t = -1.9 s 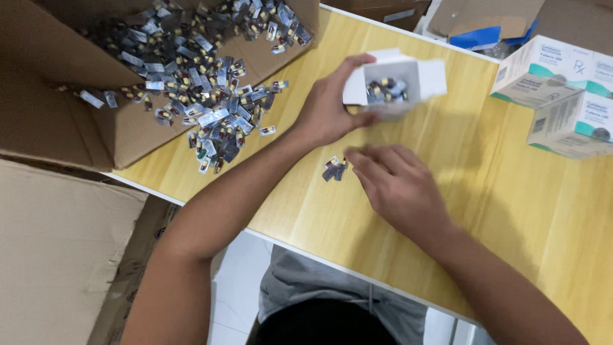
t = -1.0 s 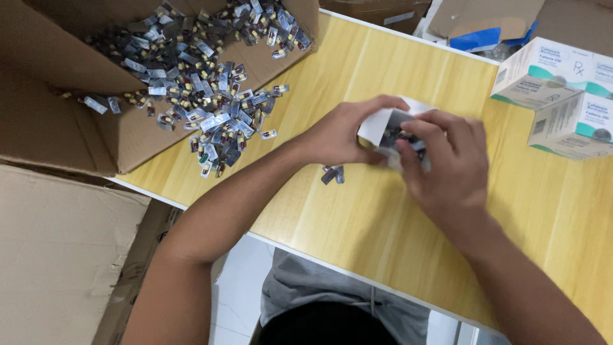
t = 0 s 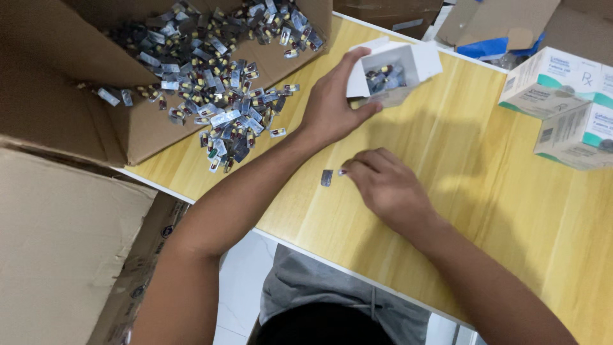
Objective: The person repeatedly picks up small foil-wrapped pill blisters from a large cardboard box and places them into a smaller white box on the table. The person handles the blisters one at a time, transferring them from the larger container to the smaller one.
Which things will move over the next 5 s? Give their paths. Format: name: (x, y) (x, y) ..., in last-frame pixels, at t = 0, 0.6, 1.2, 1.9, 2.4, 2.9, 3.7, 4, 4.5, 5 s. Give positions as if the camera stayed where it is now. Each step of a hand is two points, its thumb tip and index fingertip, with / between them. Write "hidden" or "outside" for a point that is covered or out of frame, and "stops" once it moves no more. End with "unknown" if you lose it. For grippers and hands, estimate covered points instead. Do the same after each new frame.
small white open carton: (391, 77) (409, 102) (421, 107) stops
bunch of foil pill blisters: hidden hidden hidden hidden hidden hidden (357, 200) (357, 200) (362, 189) (361, 187)
left hand: (381, 106)/(370, 47) (391, 130)/(391, 69) (396, 138)/(399, 71) (334, 168)/(332, 134) (271, 138)/(268, 120) (278, 130)/(276, 122) (340, 169)/(344, 162) (277, 132)/(277, 128) (281, 137)/(280, 128) (276, 138)/(275, 133)
right hand: (351, 176)/(346, 164) (347, 202)/(326, 181) (410, 129)/(414, 109) (378, 153)/(382, 122) (350, 187)/(346, 163) (351, 180)/(347, 159) (372, 187)/(351, 148) (371, 189)/(349, 148) (348, 194)/(347, 182) (350, 192)/(349, 180)

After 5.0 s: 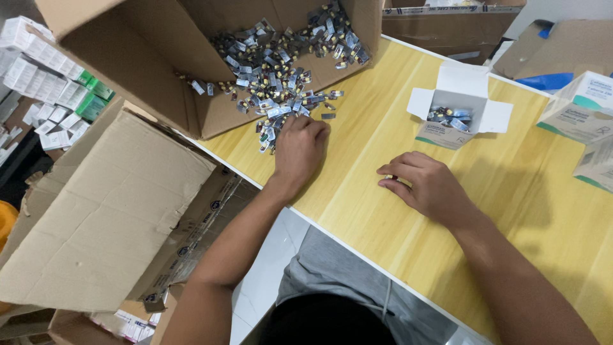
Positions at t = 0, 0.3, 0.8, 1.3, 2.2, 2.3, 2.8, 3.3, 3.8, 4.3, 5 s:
bunch of foil pill blisters: (393, 178) (391, 176) (381, 178) (381, 178) (383, 172) (381, 175) (377, 178) (377, 172) (374, 173) stops
left hand: (325, 131)/(324, 128) (350, 153)/(348, 150) (333, 118)/(335, 106) (333, 117)/(334, 115) (377, 169)/(375, 151) (367, 157)/(364, 137) (344, 111)/(348, 109) (357, 155)/(359, 139) (301, 140)/(298, 127) (319, 155)/(317, 151) (361, 184)/(364, 149)
right hand: (382, 185)/(384, 175) (381, 187)/(383, 162) (383, 184)/(379, 172) (381, 184)/(379, 172) (381, 183)/(379, 150) (379, 184)/(377, 164) (381, 183)/(377, 169) (379, 183)/(381, 165) (377, 184)/(379, 168) (378, 184)/(380, 170) (362, 200)/(370, 157)

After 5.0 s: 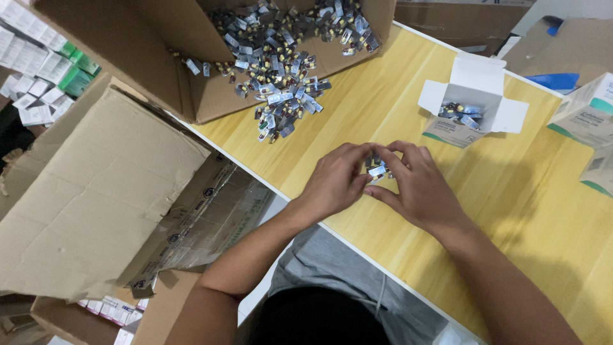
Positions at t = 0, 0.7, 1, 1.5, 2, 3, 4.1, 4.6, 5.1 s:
bunch of foil pill blisters: (377, 168) (391, 161) (395, 161) (387, 156) (397, 165) stops
bunch of foil pill blisters: hidden hidden hidden (328, 172) (314, 174) (314, 174) (341, 195) stops
left hand: (368, 177)/(373, 141) (289, 139)/(284, 128) (292, 138)/(286, 125) (334, 179)/(330, 167) (303, 170)/(291, 156) (273, 141)/(270, 130) (279, 146)/(267, 131) (259, 144)/(252, 134) (239, 133)/(236, 126)
right hand: (368, 193)/(378, 149) (386, 160)/(386, 142) (375, 177)/(372, 160) (367, 180)/(361, 163) (341, 211)/(329, 186) (340, 214)/(331, 186) (349, 211)/(334, 194) stops

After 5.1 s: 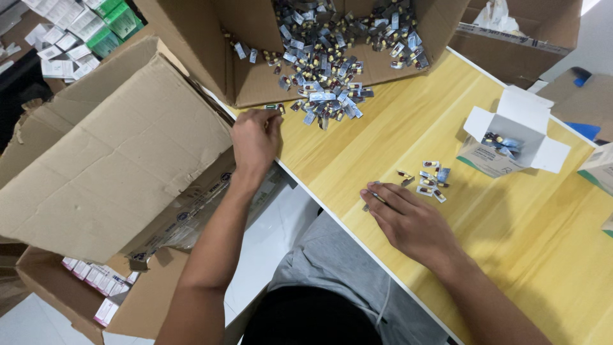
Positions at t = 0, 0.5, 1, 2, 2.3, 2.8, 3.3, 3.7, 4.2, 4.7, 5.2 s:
bunch of foil pill blisters: (373, 198) (373, 199) (359, 187) (357, 184) (354, 181) (356, 180) (357, 181) (365, 184) (377, 196) (397, 192) (399, 187)
left hand: (279, 118)/(278, 111) (310, 127)/(309, 116) (357, 192)/(357, 178) (356, 172)/(354, 166) (353, 115)/(363, 103) (359, 117)/(363, 115) (367, 149)/(367, 140) (365, 165)/(367, 134) (386, 232)/(387, 156) (410, 207)/(411, 167) (405, 195)/(410, 178)
right hand: (374, 215)/(365, 194) (375, 214)/(365, 194) (375, 213)/(366, 191) (375, 214)/(365, 191) (374, 212)/(365, 190) (375, 211)/(367, 189) (376, 211)/(367, 189) (388, 201)/(388, 173) (416, 195)/(448, 159) (422, 205)/(432, 170) (410, 194)/(419, 174)

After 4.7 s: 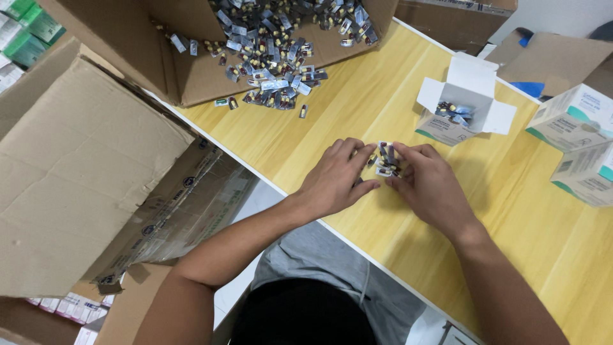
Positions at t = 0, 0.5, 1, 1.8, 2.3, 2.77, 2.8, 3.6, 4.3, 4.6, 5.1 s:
bunch of foil pill blisters: (387, 160) (386, 162) (390, 167) (518, 99) (561, 78) (508, 116) (513, 114) hidden hidden hidden hidden
bunch of foil pill blisters: (362, 172) (363, 167) (363, 171) hidden hidden hidden hidden (360, 178) (361, 161) (360, 160) (366, 162)
pair of foil pill blisters: hidden hidden hidden (392, 163) (392, 163) (392, 163) (392, 163) (392, 163) (400, 173) (394, 179) hidden
left hand: (377, 186)/(372, 145) (370, 174)/(372, 156) (370, 178)/(373, 161) (376, 174)/(372, 167) (378, 172)/(373, 167) (381, 173)/(372, 169) (381, 172)/(373, 169) (385, 206)/(364, 151) (364, 175)/(357, 166) (364, 175)/(357, 168) (371, 175)/(361, 174)
right hand: (388, 182)/(393, 144) (374, 173)/(380, 151) (381, 173)/(382, 158) (496, 92)/(509, 85) (525, 76)/(527, 63) (480, 121)/(483, 104) (481, 120)/(484, 101) (411, 156)/(415, 132) (396, 178)/(398, 165) (398, 183)/(401, 175) (500, 107)/(511, 82)

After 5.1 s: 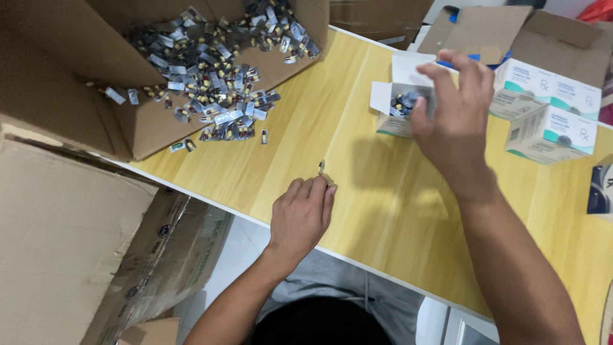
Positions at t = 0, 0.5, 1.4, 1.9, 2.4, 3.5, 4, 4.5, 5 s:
bunch of foil pill blisters: (326, 177) (327, 183) (401, 57) (413, 45) hidden hidden hidden hidden hidden
left hand: (333, 189)/(324, 190) (329, 189)/(323, 188) (402, 59)/(410, 43) (434, 32)/(418, 53) (434, 59)/(432, 52) (429, 37)/(420, 47) (393, 76)/(390, 55) (310, 224)/(309, 216) (424, 102)/(421, 90)
right hand: (429, 104)/(431, 82) (337, 173)/(329, 166) (424, 98)/(424, 88) (423, 101)/(428, 89) (441, 90)/(444, 82) (460, 89)/(457, 77) (460, 92)/(446, 84) (484, 77)/(473, 70) (483, 85)/(477, 77)

